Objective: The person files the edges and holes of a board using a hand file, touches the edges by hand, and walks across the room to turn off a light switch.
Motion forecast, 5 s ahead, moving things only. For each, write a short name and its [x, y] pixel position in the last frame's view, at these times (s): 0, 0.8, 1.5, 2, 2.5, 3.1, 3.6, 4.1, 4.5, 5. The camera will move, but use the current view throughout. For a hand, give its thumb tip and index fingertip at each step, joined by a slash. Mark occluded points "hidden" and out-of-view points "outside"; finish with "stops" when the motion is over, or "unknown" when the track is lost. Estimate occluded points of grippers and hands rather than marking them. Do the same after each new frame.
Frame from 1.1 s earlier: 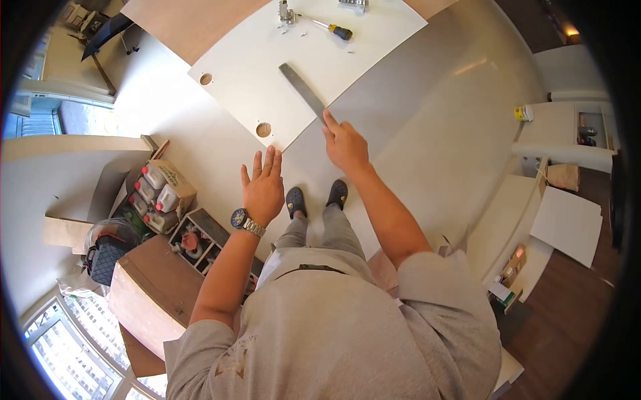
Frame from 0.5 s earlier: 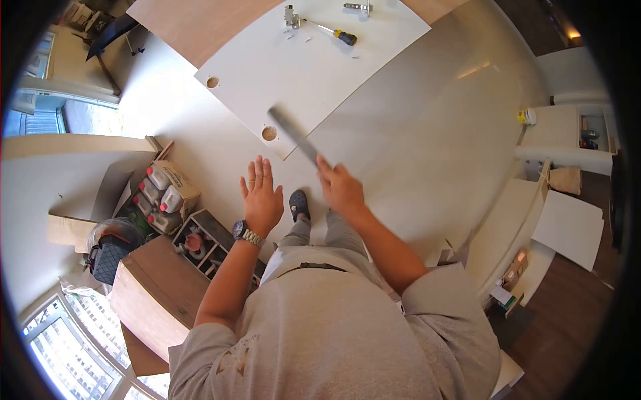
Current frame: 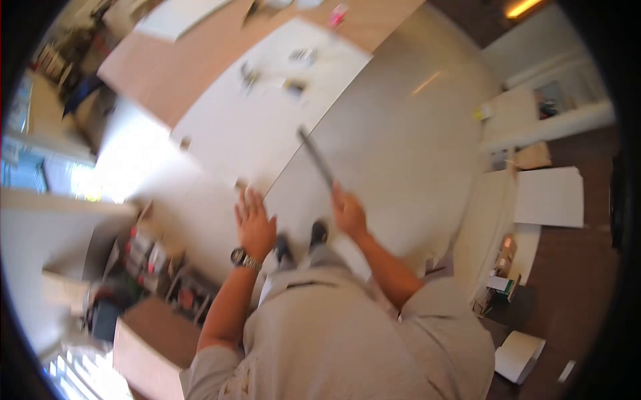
flat metal hand file: [319, 161] [389, 224] [439, 160] [458, 158] [475, 112] [484, 77] [491, 65] [495, 56] [492, 64] [501, 70]
left hand: [274, 218]/[257, 192] [289, 167]/[290, 147] [330, 194]/[314, 200] [368, 134]/[367, 135] [439, 63]/[432, 64] [431, 51]/[425, 51] [452, 29]/[452, 30] [454, 22]/[450, 24] [464, 21]/[463, 21] [526, 54]/[528, 56]
right hand: [332, 198]/[334, 186] [388, 248]/[397, 237] [444, 178]/[444, 176] [459, 166]/[461, 172] [475, 132]/[475, 137] [487, 82]/[488, 85] [486, 69]/[487, 73] [496, 57]/[497, 61] [491, 62]/[492, 66] [499, 67]/[498, 67]

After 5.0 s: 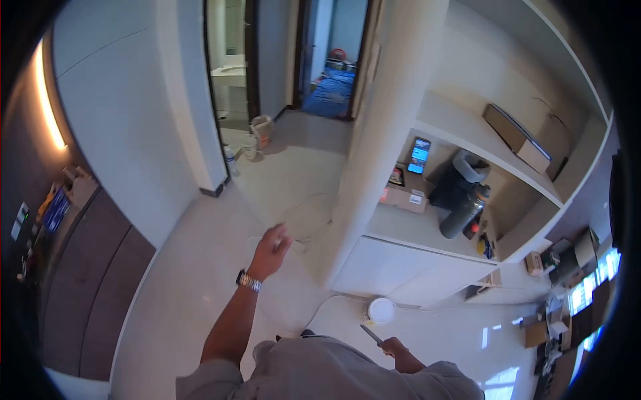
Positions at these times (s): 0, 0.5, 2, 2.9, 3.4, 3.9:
flat metal hand file: [373, 336] [367, 389] [286, 384] [285, 382] hidden hidden
left hand: [289, 240]/[283, 225] [374, 70]/[371, 63] [384, 63]/[382, 54] [383, 70]/[381, 61] [366, 110]/[371, 102] unknown
right hand: [377, 345]/[382, 352] [355, 389]/[352, 392] [286, 377]/[286, 383] [273, 376]/[267, 383] unknown

